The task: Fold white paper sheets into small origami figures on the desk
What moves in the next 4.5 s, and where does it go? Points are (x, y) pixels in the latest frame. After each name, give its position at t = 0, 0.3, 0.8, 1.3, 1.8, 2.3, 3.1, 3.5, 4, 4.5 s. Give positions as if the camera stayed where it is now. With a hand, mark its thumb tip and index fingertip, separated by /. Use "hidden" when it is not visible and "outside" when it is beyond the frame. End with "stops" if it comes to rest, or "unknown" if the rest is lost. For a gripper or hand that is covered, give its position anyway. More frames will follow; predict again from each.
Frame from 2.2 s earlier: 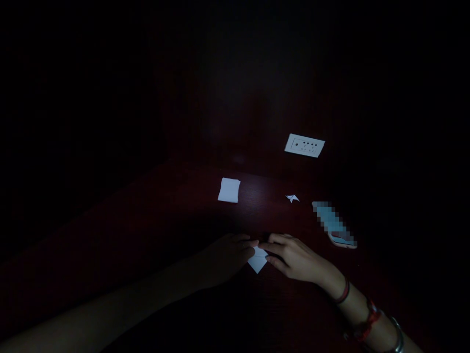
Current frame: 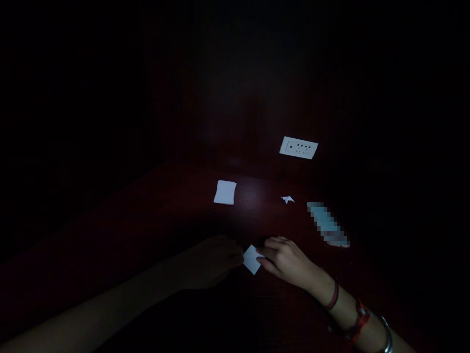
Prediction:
white folded origami paper: (253, 259) (255, 257) (252, 255) (250, 258) (252, 251) (251, 249) (251, 258) (250, 259) (250, 259) (251, 244)
left hand: (234, 267)/(249, 263) (236, 252)/(248, 244) (240, 256)/(249, 247) (241, 261)/(249, 254) (239, 246)/(250, 234) (235, 243)/(244, 232) (245, 257)/(248, 245) (241, 255)/(241, 248) (241, 251)/(242, 246) (248, 238)/(252, 241)
right hand: (262, 261)/(258, 255) (261, 270)/(256, 246) (261, 267)/(253, 262) (260, 269)/(248, 259) (265, 252)/(255, 241) (266, 248)/(259, 239) (255, 262)/(253, 252) (254, 262)/(254, 252) (254, 259)/(254, 252) (259, 240)/(255, 243)

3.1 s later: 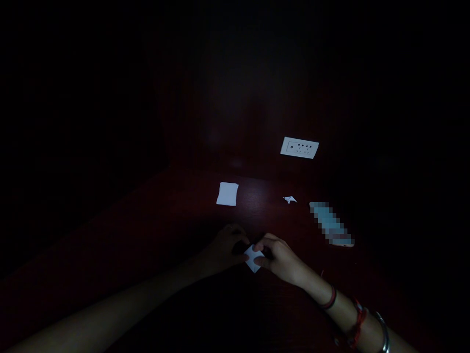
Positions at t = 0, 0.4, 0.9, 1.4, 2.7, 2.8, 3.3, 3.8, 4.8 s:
white folded origami paper: (254, 258) (253, 259) (253, 258) (254, 243) (253, 234) (253, 235) (253, 236) (258, 234) (255, 231)
left hand: (248, 257)/(251, 245) (244, 255)/(244, 248) (244, 251)/(245, 246) (250, 238)/(254, 241) (245, 225)/(251, 227) (247, 226)/(251, 227) (247, 228)/(252, 230) stops
right hand: (258, 262)/(256, 252) (257, 262)/(257, 252) (257, 258)/(257, 251) (261, 239)/(257, 242) (265, 232)/(261, 230) (266, 230)/(261, 231) (262, 233)/(257, 230) (267, 231)/(265, 232) (268, 227)/(265, 224)

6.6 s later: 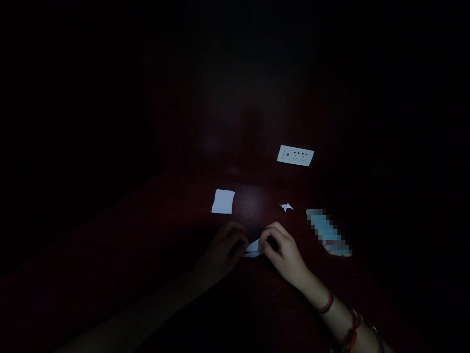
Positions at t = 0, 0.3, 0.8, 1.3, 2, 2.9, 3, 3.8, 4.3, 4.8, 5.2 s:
right hand: (265, 242)/(262, 245) (263, 242)/(260, 246) (260, 244)/(256, 243) (267, 240)/(263, 245) (263, 239)/(263, 243) (257, 250)/(252, 251) (260, 248)/(254, 250) (261, 243)/(258, 240) (263, 245)/(258, 244) (263, 244)/(257, 244) (263, 241)/(260, 237)

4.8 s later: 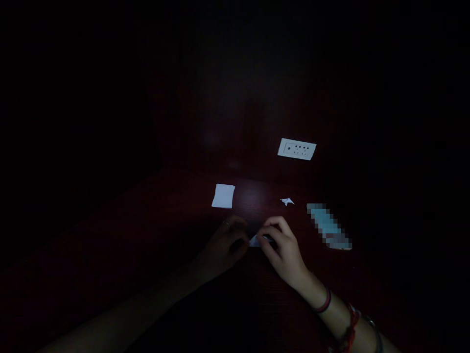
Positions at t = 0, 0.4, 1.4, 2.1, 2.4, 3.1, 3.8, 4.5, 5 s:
white folded origami paper: (254, 241) (254, 235) (250, 241) (253, 242) (251, 233) (247, 234) (248, 242) (247, 243) (243, 240)
left hand: (246, 243)/(250, 245) (243, 237)/(245, 241) (247, 243)/(254, 230) (247, 241)/(256, 232) (237, 230)/(241, 220) (234, 228)/(235, 220) (241, 249)/(246, 240) (238, 242)/(250, 233) (230, 231)/(240, 220)
right hand: (263, 238)/(258, 238) (264, 235)/(260, 231) (257, 246)/(252, 244) (259, 243)/(255, 244) (267, 232)/(265, 233) (261, 246)/(258, 248) (254, 262)/(250, 252) (255, 256)/(253, 253) (259, 251)/(254, 248)

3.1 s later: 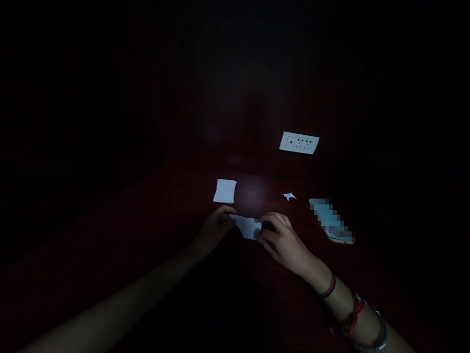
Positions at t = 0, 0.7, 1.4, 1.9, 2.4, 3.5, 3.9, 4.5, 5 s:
white folded origami paper: (248, 227) (250, 235) (249, 236) (244, 233) (250, 236) (256, 240) (256, 237) (257, 245) (255, 246)
left hand: (236, 221)/(237, 214) (243, 243)/(247, 233) (240, 236)/(252, 226) (232, 224)/(242, 214) (241, 242)/(249, 235) (245, 240)/(247, 229) (243, 236)/(241, 214) (249, 241)/(248, 221) (249, 256)/(250, 225)
right hand: (263, 239)/(260, 241) (256, 254)/(252, 245) (257, 249)/(255, 246) (261, 244)/(256, 241) (261, 253)/(255, 244) (270, 251)/(261, 242) (265, 246)/(257, 224) (262, 254)/(259, 228) (264, 268)/(259, 227)

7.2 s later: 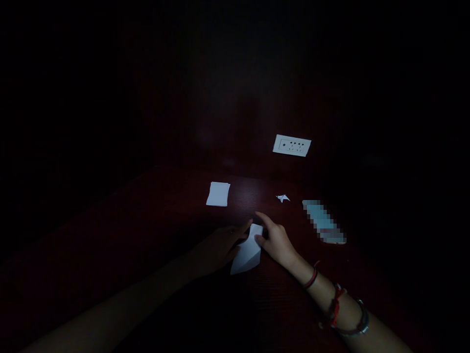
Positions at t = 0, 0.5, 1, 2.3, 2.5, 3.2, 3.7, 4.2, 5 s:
white folded origami paper: (248, 251) (247, 252) (246, 253) (247, 254) (247, 255) (245, 257) (242, 259) stops
left hand: (240, 248)/(253, 222) (240, 248)/(254, 223) (241, 248)/(251, 219) (242, 248)/(255, 231) (242, 249)/(253, 233) (241, 250)/(253, 236) stops

